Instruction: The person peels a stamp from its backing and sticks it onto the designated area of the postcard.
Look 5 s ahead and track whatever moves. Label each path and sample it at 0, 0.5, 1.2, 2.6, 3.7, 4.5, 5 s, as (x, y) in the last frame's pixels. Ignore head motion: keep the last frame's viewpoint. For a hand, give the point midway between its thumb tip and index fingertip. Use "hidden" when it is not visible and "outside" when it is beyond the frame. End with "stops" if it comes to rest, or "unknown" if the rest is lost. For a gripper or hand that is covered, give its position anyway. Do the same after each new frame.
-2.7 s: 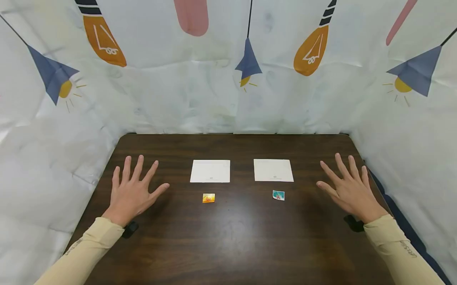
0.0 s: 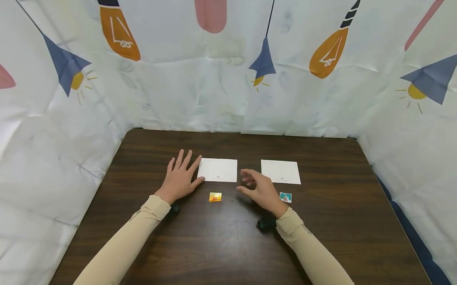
yellow-orange stamp: (215, 197) (215, 197) (216, 196) (218, 197) (222, 195) (230, 187) (232, 184)
left hand: (193, 168) (198, 167) (200, 170) (200, 172) (199, 177) (199, 180) (204, 180)
right hand: (232, 182) (215, 189) (209, 195) (215, 195) (219, 194) (226, 186) (230, 183)

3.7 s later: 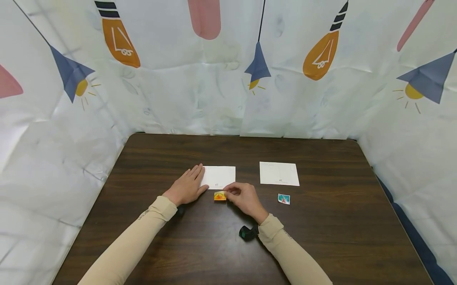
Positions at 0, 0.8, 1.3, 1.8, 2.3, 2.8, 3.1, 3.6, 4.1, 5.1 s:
yellow-orange stamp: (220, 196) (227, 188) (230, 185) (232, 183) (234, 184) (235, 186) stops
left hand: (197, 178) (197, 181) (203, 182) (212, 183) (218, 189) (223, 191) (224, 193) (226, 194) (227, 194) (228, 189)
right hand: (216, 195) (224, 187) (227, 184) (229, 182) (231, 182) (230, 184) (231, 185) (233, 183) (237, 180) (236, 187)

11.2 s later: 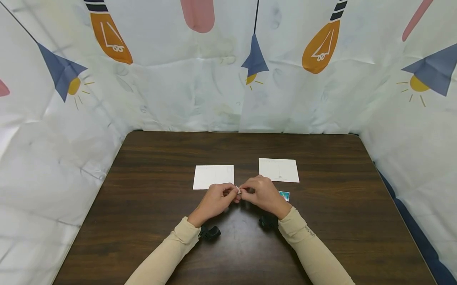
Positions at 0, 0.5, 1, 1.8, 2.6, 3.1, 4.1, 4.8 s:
small white backing paper: hidden hidden hidden (240, 187) (243, 183) (244, 183) (237, 199) (234, 204)
left hand: (233, 195) (233, 195) (233, 195) (230, 195) (227, 195) (224, 195) (221, 193) (221, 193)
right hand: (234, 192) (234, 191) (235, 191) (235, 187) (239, 184) (240, 184) (233, 199) (231, 206)

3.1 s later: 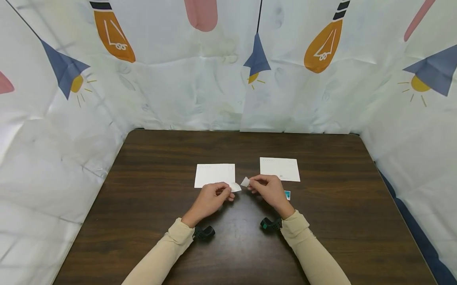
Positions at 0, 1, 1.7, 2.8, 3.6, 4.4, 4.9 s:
yellow-orange stamp: (235, 188) (232, 185) (232, 186) (233, 186) (236, 186) (237, 184) (236, 178)
small white backing paper: (246, 182) (239, 198) (236, 202) stops
left hand: (226, 194) (223, 191) (222, 191) (224, 193) (226, 191) (225, 191) (217, 185)
right hand: (242, 183) (234, 198) (232, 204) (236, 196) (236, 189) (233, 184) (233, 177)

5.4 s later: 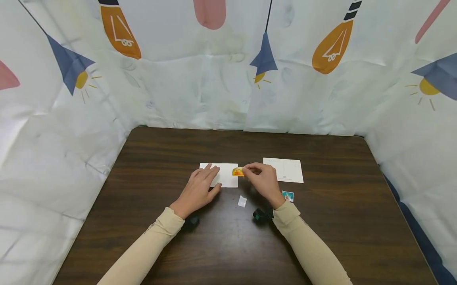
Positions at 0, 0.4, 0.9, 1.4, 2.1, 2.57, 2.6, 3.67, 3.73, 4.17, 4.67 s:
yellow-orange stamp: (239, 172) (235, 169) (232, 168) stops
left hand: (212, 178) (207, 176) (203, 175) stops
right hand: (236, 171) (232, 168) stops

